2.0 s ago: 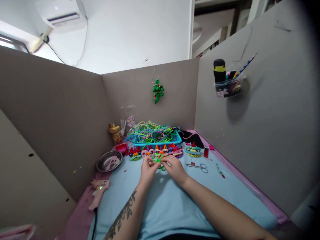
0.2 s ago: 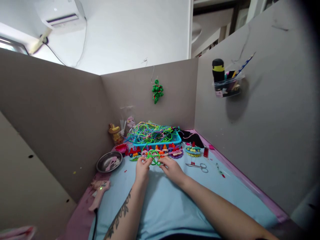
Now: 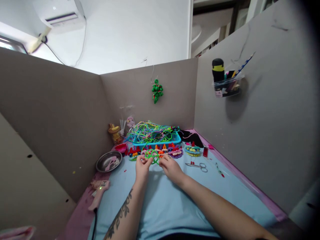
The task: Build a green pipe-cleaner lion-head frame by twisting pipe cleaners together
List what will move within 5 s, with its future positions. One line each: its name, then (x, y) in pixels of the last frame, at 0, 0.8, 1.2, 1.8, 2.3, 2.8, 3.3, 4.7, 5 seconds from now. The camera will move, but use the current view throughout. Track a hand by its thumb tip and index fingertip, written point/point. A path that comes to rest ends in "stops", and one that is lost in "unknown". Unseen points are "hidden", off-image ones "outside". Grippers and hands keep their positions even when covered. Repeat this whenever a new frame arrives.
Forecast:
green pipe-cleaner frame: (153, 157) (154, 159) (158, 159) (158, 158) (158, 158) stops
left hand: (153, 158)/(145, 160) (154, 159)/(147, 160) (156, 160)/(149, 161) (160, 163)/(153, 162) (160, 163)/(154, 162) (157, 162)/(154, 159) (161, 163)/(159, 157) stops
right hand: (162, 164)/(158, 166) (161, 166)/(159, 168) (165, 159)/(161, 154) (162, 160)/(162, 162) (163, 160)/(163, 157) (163, 160)/(164, 163) (161, 160)/(163, 164) (165, 160)/(164, 156) (165, 159)/(162, 158)

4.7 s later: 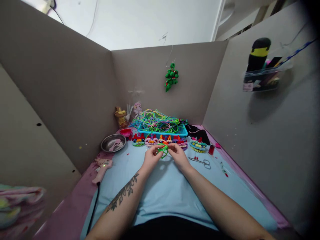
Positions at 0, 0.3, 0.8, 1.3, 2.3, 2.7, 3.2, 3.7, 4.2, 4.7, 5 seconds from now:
left hand: (163, 152)/(162, 148) (164, 151)/(163, 147) (164, 152)/(163, 147) (165, 153)/(163, 148) (165, 153)/(163, 149) (163, 152)/(162, 147) (161, 150)/(159, 145) (161, 149)/(159, 144) (161, 149)/(159, 144) (162, 151)/(155, 140) (163, 152)/(156, 141)
right hand: (169, 149)/(168, 146) (169, 149)/(166, 148) (170, 148)/(169, 147) (170, 148)/(168, 146) (170, 151)/(168, 150) (168, 152)/(165, 151) (164, 156)/(164, 149) (164, 153)/(163, 154) (167, 153)/(163, 154) (166, 150)/(166, 152) (167, 151)/(166, 152)

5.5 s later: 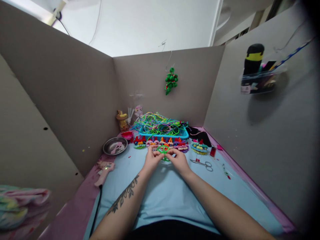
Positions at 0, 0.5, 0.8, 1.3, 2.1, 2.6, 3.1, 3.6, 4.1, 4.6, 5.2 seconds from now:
right hand: (167, 154)/(167, 155) (167, 155)/(168, 158) (167, 155)/(168, 159) (165, 156)/(163, 155) (169, 151)/(169, 151) (167, 155)/(166, 156) (168, 153)/(168, 154) (169, 150)/(169, 154) (171, 148)/(170, 149) (170, 151)/(169, 152) (168, 151)/(167, 152)

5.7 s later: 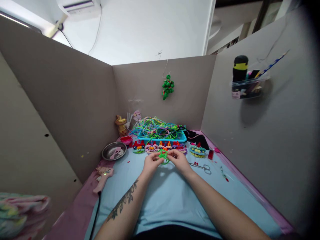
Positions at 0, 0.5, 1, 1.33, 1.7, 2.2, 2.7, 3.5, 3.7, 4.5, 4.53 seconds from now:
right hand: (168, 156)/(168, 155) (165, 164)/(165, 158) (169, 158)/(166, 158) (167, 159)/(162, 160) (166, 162)/(161, 162) (165, 160)/(163, 162) (165, 157)/(166, 158) (166, 158)/(167, 159) (167, 156)/(169, 159) (166, 154)/(168, 159) (166, 154)/(168, 159)

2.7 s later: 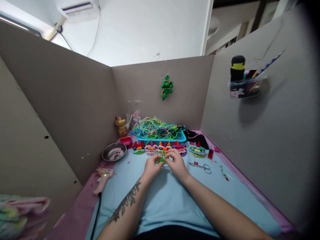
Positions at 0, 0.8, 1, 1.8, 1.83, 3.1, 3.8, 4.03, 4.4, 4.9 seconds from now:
left hand: (163, 163)/(163, 160) (163, 161)/(160, 155) (162, 160)/(159, 155) (165, 160)/(158, 157) stops

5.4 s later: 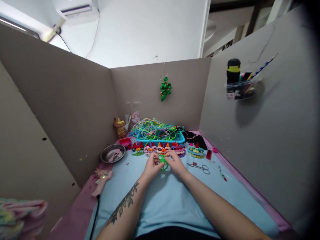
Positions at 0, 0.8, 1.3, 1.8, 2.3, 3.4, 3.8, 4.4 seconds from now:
green pipe-cleaner frame: (163, 161) (161, 156) (160, 155) (160, 156) (159, 156) (160, 158) stops
left hand: (165, 164)/(158, 159) (163, 161)/(158, 152) (161, 158)/(155, 154) (161, 158)/(154, 155) (162, 159)/(155, 156) (162, 159)/(154, 157) (161, 159)/(156, 157) (164, 162)/(157, 158)
right hand: (166, 157)/(166, 159) (165, 156)/(165, 158) (167, 156)/(165, 155) (165, 159)/(160, 155) (165, 158)/(161, 156) (165, 159)/(162, 158) (164, 161)/(161, 159) (165, 157)/(165, 161)

